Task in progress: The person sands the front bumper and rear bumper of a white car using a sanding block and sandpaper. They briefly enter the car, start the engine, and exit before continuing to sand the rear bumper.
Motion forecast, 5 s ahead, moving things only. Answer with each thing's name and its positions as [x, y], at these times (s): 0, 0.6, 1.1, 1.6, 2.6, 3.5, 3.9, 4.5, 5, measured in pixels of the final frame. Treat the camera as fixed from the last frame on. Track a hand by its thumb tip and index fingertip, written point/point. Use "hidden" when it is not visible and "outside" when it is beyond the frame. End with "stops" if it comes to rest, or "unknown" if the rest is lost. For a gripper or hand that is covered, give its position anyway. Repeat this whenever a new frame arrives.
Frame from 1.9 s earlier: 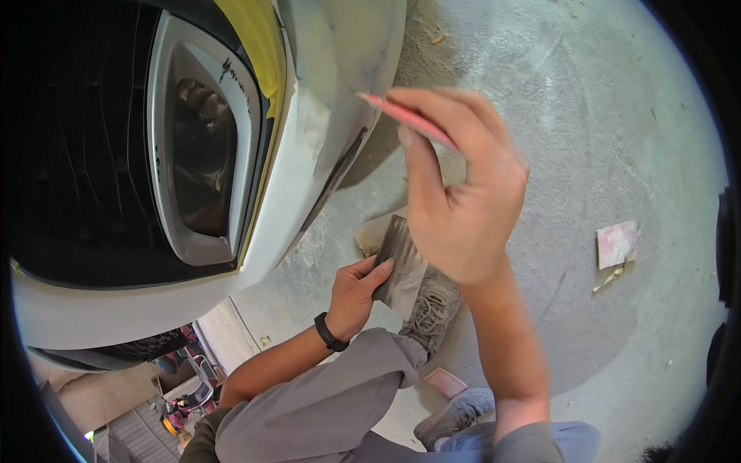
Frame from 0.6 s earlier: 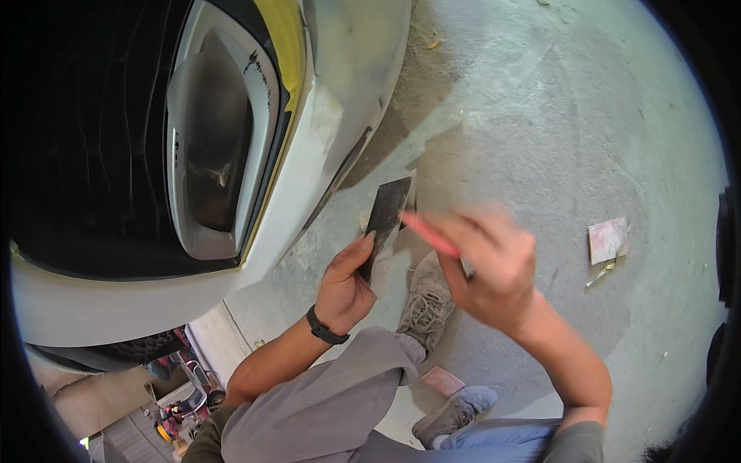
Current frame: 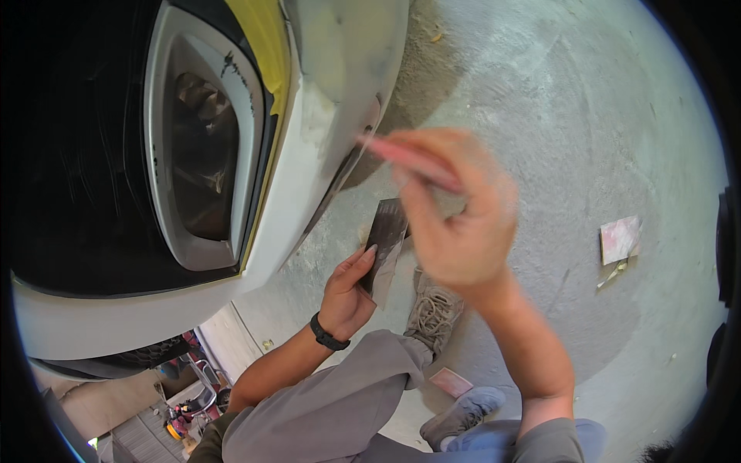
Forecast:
red plastic spreader: [411, 160] [365, 193] [393, 130] [396, 265] [455, 199] [427, 110] [434, 115] [425, 105] [428, 99]
dark metal putty scraper: [386, 249] [373, 276] [376, 248] [380, 218] [379, 229] [383, 239] [384, 241] stops
beige stained putty scraper: hidden hidden hidden [402, 198] hidden [350, 222] [351, 224] stops
right hand: [401, 169]/[388, 142] [374, 191]/[364, 169] [403, 129]/[394, 99] [405, 276]/[396, 254] [451, 209]/[444, 191] [415, 114]/[416, 92] [426, 115]/[429, 96] [417, 111]/[415, 91] [418, 103]/[416, 87]

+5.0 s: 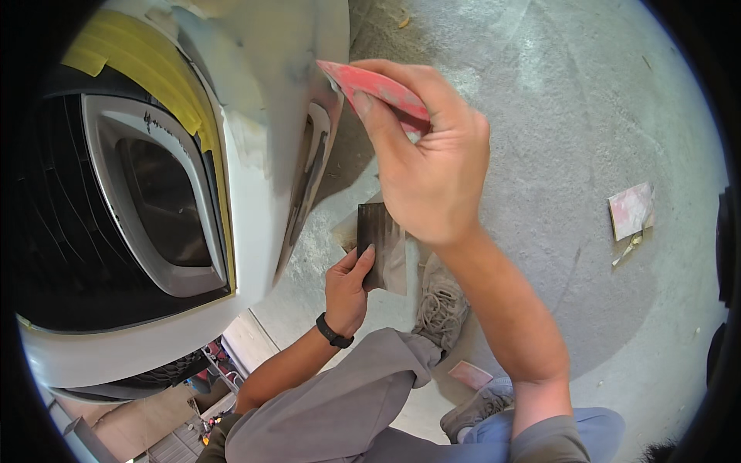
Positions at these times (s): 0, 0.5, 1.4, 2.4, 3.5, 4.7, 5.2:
red plastic spreader: [377, 93] [380, 88] [335, 127] [415, 163] [370, 141] [332, 212] [380, 174]
dark metal putty scraper: [381, 247] [382, 247] [377, 254] [381, 254] [368, 262] [351, 268] [363, 264]
beige stained putty scraper: [346, 231] [346, 233] [346, 235] [347, 240] [337, 249] [331, 256] [333, 254]
left hand: [369, 251]/[378, 248] [369, 253]/[378, 247] [370, 255]/[380, 248] [368, 259]/[377, 254] [356, 264]/[365, 261] [351, 271]/[359, 265] [351, 270]/[361, 263]
right hand: [367, 100]/[363, 83] [370, 93]/[362, 75] [336, 124]/[325, 109] [410, 155]/[404, 140] [366, 146]/[360, 126] [342, 218]/[329, 202] [373, 180]/[361, 165]

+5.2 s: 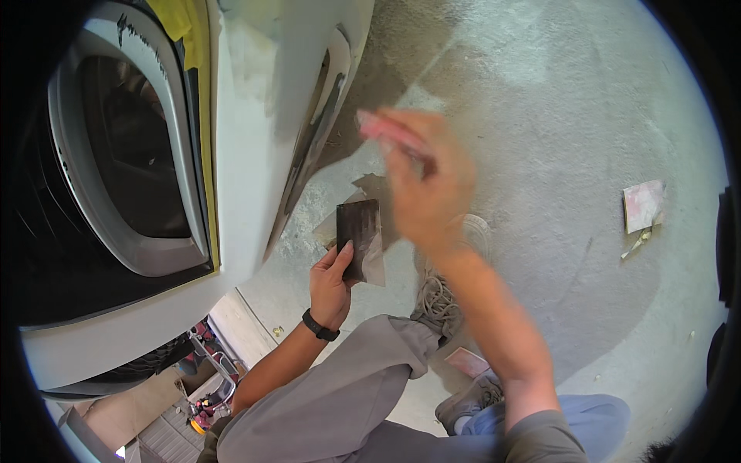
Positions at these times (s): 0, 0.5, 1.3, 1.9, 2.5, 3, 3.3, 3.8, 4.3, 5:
red plastic spreader: [394, 134] [393, 97] [354, 130] [369, 175] [302, 225] [306, 208] [353, 141] [301, 226] [356, 95] [380, 105]
dark metal putty scraper: [360, 241] [363, 236] [362, 241] [358, 243] [355, 258] [352, 271] [357, 245] [361, 242] stops
right hand: [385, 141]/[373, 122] [386, 99]/[375, 76] [368, 139]/[356, 116] [367, 186]/[356, 160] [321, 230]/[302, 201] [331, 224]/[313, 187] [369, 163]/[354, 133] [318, 228]/[299, 208] [377, 134]/[362, 91] [393, 111]/[375, 83]

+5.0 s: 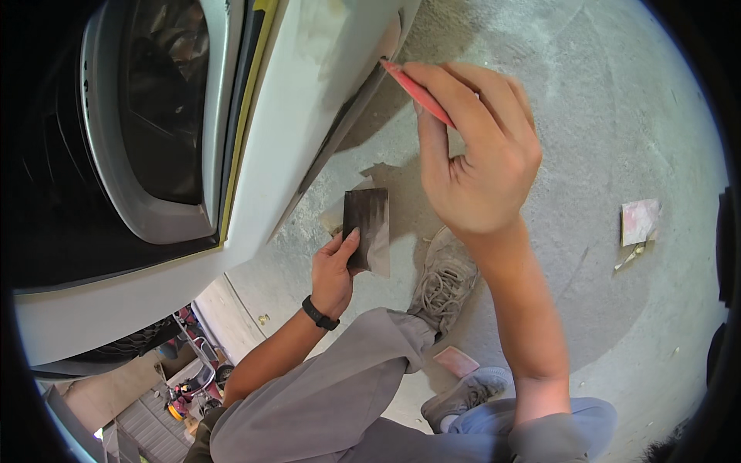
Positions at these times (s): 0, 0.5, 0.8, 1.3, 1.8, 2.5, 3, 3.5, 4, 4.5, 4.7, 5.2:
red plastic spreader: [418, 94] [332, 229] [406, 209] [436, 55] [364, 144] [438, 72] [370, 135] [342, 183] [406, 97] [477, 115] [657, 128] hidden
dark metal putty scraper: [367, 231] [347, 190] [338, 204] [344, 218] [337, 228] [341, 225] [339, 226] [335, 245] [342, 226] [387, 207] [485, 169] hidden
beige stained putty scraper: [335, 215] [349, 194] [358, 182] [363, 194] hidden hidden hidden hidden hidden hidden hidden hidden
left hand: [354, 233]/[363, 227] [326, 227]/[339, 216] [323, 219]/[333, 208] [332, 225]/[342, 217] [322, 235]/[333, 223] [327, 233]/[339, 225] [324, 234]/[336, 226] [324, 237]/[335, 226] [329, 234]/[340, 225] [369, 214]/[387, 197] [453, 166]/[479, 150] unknown
right hand: [428, 102]/[419, 72] [349, 235]/[331, 217] [401, 235]/[390, 220] [438, 64]/[430, 43] [372, 162]/[353, 148] [433, 81]/[429, 60] [380, 141]/[370, 127] [352, 184]/[339, 172] [397, 96]/[393, 78] [489, 108]/[482, 85] [673, 121]/[653, 79] unknown

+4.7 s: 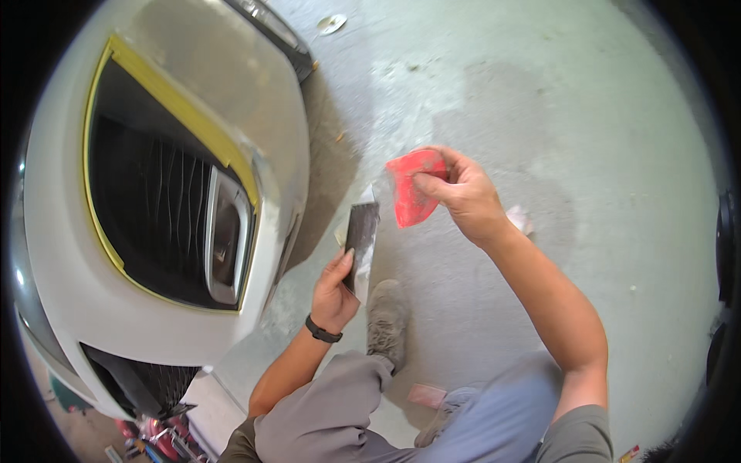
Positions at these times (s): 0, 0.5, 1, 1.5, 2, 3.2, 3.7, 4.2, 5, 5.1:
red plastic spreader: [416, 185] [564, 298] hidden hidden hidden hidden hidden hidden hidden hidden
dark metal putty scraper: [362, 249] [486, 179] hidden hidden hidden hidden hidden hidden hidden hidden
left hand: [344, 253]/[358, 240] [431, 186]/[472, 161] unknown
right hand: [418, 176]/[411, 160] [556, 299]/[571, 217] unknown

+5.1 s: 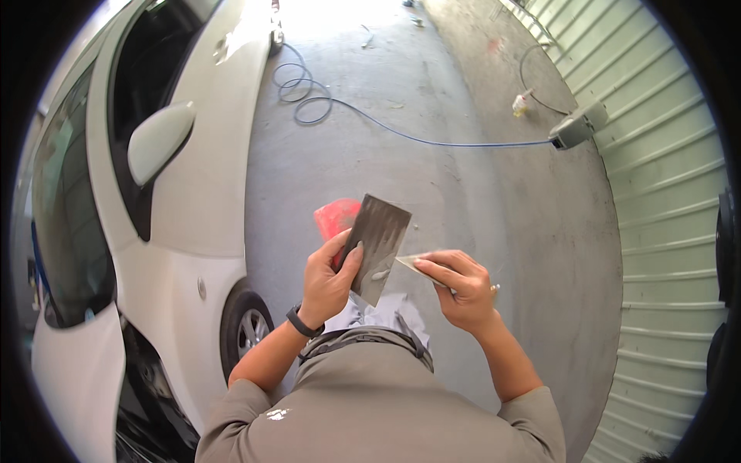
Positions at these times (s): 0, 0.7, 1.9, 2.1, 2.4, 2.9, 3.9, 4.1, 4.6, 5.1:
red plastic spreader: [338, 223] [324, 20] outside outside outside outside [389, 4] [398, 11] [405, 83] [420, 248]
dark metal putty scraper: [377, 247] [351, 30] outside outside outside outside outside [392, 3] [389, 70] [401, 234]
beige stained putty scraper: [421, 267] [395, 47] outside outside outside outside [360, 1] [363, 5] [372, 84] [384, 252]
left hand: [360, 248]/[363, 229] [346, 27]/[340, 25] outside outside outside outside outside/[388, 10] [400, 5]/[400, 18] [403, 72]/[393, 79] [417, 240]/[402, 246]
right hand: [435, 274]/[420, 264] [400, 55]/[392, 42] outside outside outside outside outside outside/[354, 3] [374, 79]/[374, 82] [326, 229]/[330, 229]

